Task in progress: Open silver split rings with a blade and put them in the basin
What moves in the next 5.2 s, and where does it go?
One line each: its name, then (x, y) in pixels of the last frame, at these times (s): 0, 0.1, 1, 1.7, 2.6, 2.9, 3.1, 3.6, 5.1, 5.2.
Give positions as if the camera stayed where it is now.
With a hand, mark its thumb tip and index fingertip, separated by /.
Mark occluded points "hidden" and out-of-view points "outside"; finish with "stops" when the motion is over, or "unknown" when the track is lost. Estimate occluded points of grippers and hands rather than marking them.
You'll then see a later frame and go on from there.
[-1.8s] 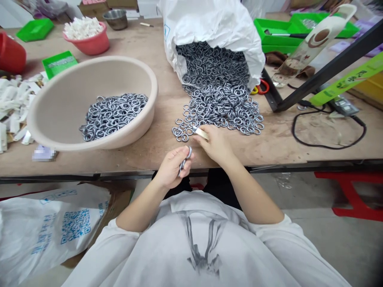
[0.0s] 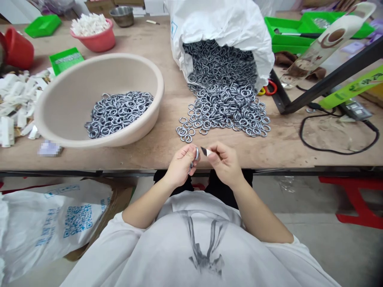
small blade with cream handle: (207, 152) (203, 157) (212, 140) (214, 139) (209, 156) (216, 149) (209, 157) (204, 148) (217, 143) (210, 145)
silver split ring: (189, 139) (189, 139) (189, 139) (189, 140) (201, 156) (202, 157) (199, 154) (197, 156) (197, 162) (193, 160)
right hand: (206, 152)/(205, 157) (201, 160)/(208, 166) (210, 141)/(211, 149) (211, 142)/(210, 145) (198, 159)/(200, 149) (207, 150)/(204, 153) (203, 159)/(208, 164) (203, 150)/(209, 160) (208, 146)/(200, 151) (206, 149)/(203, 153)

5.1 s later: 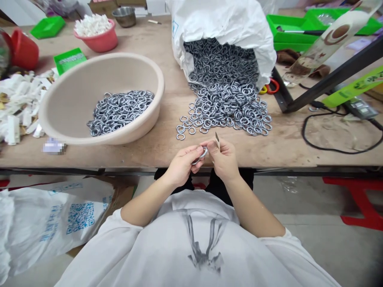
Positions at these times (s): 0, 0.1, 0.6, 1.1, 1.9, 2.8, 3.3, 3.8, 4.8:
small blade with cream handle: (218, 141) (210, 143) (217, 135) (183, 140) (207, 142) (198, 154) (201, 148) (179, 123) (182, 147)
silver split ring: (197, 160) (193, 159) (198, 170) (155, 150) hidden hidden hidden hidden hidden
silver split ring: (204, 152) (199, 150) (206, 163) (148, 145) hidden hidden hidden hidden hidden
silver split ring: hidden hidden hidden hidden (199, 146) (193, 151) (191, 152) (132, 110) hidden
left hand: (206, 147)/(202, 157) (203, 145)/(198, 157) (207, 153)/(201, 165) (152, 139)/(157, 141) (201, 144)/(202, 144) (194, 146)/(190, 157) (192, 149)/(194, 159) (123, 105)/(135, 115) (177, 137)/(173, 150)
right hand: (208, 144)/(201, 149) (207, 147)/(203, 151) (212, 140)/(216, 153) (186, 140)/(184, 140) (196, 141)/(200, 145) (192, 157)/(204, 165) (187, 157)/(191, 153) (171, 125)/(174, 125) (175, 152)/(193, 158)

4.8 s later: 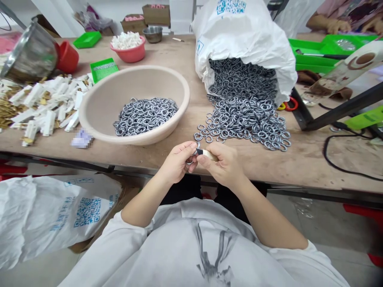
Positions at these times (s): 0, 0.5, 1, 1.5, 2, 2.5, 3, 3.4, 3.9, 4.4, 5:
small blade with cream handle: (204, 153) (204, 154) (211, 145) (198, 135) (231, 145) (223, 156) (217, 154) (208, 166) (209, 167) (205, 139) (218, 149)
silver split ring: (197, 147) (197, 150) (199, 159) hidden hidden hidden hidden hidden hidden hidden hidden
silver split ring: hidden hidden hidden hidden (217, 147) (210, 154) (204, 160) (205, 158) (205, 159) (194, 156) (209, 161)
left hand: (202, 143)/(194, 155) (202, 150)/(195, 160) (202, 154)/(199, 165) (154, 107)/(151, 112) (224, 150)/(228, 151) (216, 153)/(213, 161) (205, 149)/(203, 167) (204, 148)/(203, 166) (207, 149)/(203, 164) (195, 151)/(197, 155) (211, 153)/(208, 162)
right hand: (198, 157)/(213, 165) (198, 152)/(213, 162) (200, 143)/(199, 151) (196, 138)/(198, 137) (219, 138)/(219, 142) (212, 156)/(206, 155) (214, 157)/(214, 163) (201, 171)/(214, 176) (200, 171)/(215, 178) (205, 142)/(206, 141) (207, 149)/(209, 153)

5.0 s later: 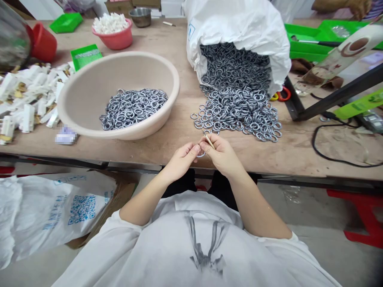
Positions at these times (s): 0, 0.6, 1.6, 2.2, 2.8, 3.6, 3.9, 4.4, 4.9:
small blade with cream handle: (209, 142) (209, 153) (208, 134) (210, 151) (206, 155) (213, 133) (217, 142) (214, 150) (222, 147)
bunch of silver split rings: hidden (198, 151) (186, 155) (193, 153) (201, 151) (192, 155) (202, 157) (201, 162) (208, 160)
left hand: (202, 146)/(200, 155) (202, 143)/(198, 156) (192, 146)/(192, 148) (208, 145)/(204, 157) (205, 139)/(199, 154) (199, 143)/(197, 146) (208, 144)/(207, 153) (212, 147)/(202, 157) (216, 148)/(207, 161)
right hand: (198, 142)/(200, 146) (208, 154)/(209, 160) (210, 137)/(206, 135) (201, 154)/(204, 150) (201, 159)/(208, 166) (213, 136)/(213, 136) (209, 141)/(206, 149) (204, 154)/(204, 147) (214, 145)/(209, 150)

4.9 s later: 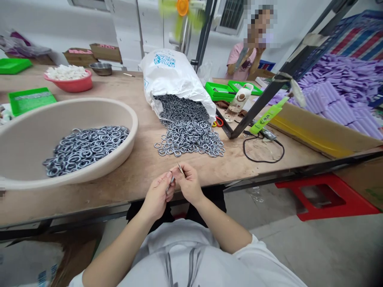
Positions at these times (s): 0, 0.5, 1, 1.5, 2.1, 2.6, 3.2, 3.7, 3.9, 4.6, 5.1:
small blade with cream handle: (181, 170) (173, 168) (173, 176) (180, 163) (179, 153) (178, 170) (178, 168) (170, 180) (170, 180) (176, 163) (181, 157)
bunch of silver split rings: (171, 184) (166, 184) (166, 178) (172, 188) (157, 182) (159, 181) (166, 182) (165, 179) (165, 179) (167, 182) hidden
silver split ring: hidden hidden hidden hidden hidden (167, 169) (169, 173) (167, 173) (167, 173) (169, 178) hidden
left hand: (174, 172)/(172, 185) (173, 171)/(170, 183) (169, 168)/(166, 181) (173, 176)/(171, 190) (161, 175)/(166, 173) (163, 169)/(165, 171) (169, 168)/(168, 181) (168, 167)/(167, 179) (167, 167)/(166, 180) (170, 173)/(168, 186) (107, 137)/(103, 133)
right hand: (173, 170)/(171, 175) (168, 172)/(168, 173) (170, 177)/(179, 185) (178, 165)/(183, 176) (178, 155)/(180, 156) (167, 173)/(169, 172) (169, 169)/(169, 170) (165, 183)/(176, 188) (165, 183)/(178, 189) (170, 164)/(175, 169) (180, 158)/(181, 158)

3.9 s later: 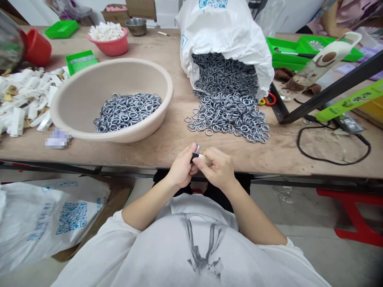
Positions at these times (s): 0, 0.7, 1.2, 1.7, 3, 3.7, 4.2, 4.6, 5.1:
small blade with cream handle: (199, 156) (208, 140) (211, 135) (221, 138) (200, 153) (188, 121) (200, 140) stops
silver split ring: hidden hidden hidden (211, 137) (195, 147) (185, 153) hidden hidden hidden
silver split ring: hidden hidden hidden hidden hidden hidden (189, 142) (192, 147) (196, 153)
left hand: (200, 142)/(195, 156) (203, 149)/(197, 162) (143, 99)/(138, 95) (137, 104)/(131, 111) (197, 140)/(193, 154) (185, 146)/(190, 149) (189, 138)/(190, 148) (192, 139)/(191, 154) (197, 143)/(193, 160)
right hand: (194, 158)/(205, 167) (202, 140)/(205, 146) (210, 137)/(210, 136) (213, 135)/(214, 141) (197, 154)/(198, 162) (186, 122)/(188, 122) (191, 139)/(192, 143) (196, 146)/(195, 148) (200, 142)/(204, 154)

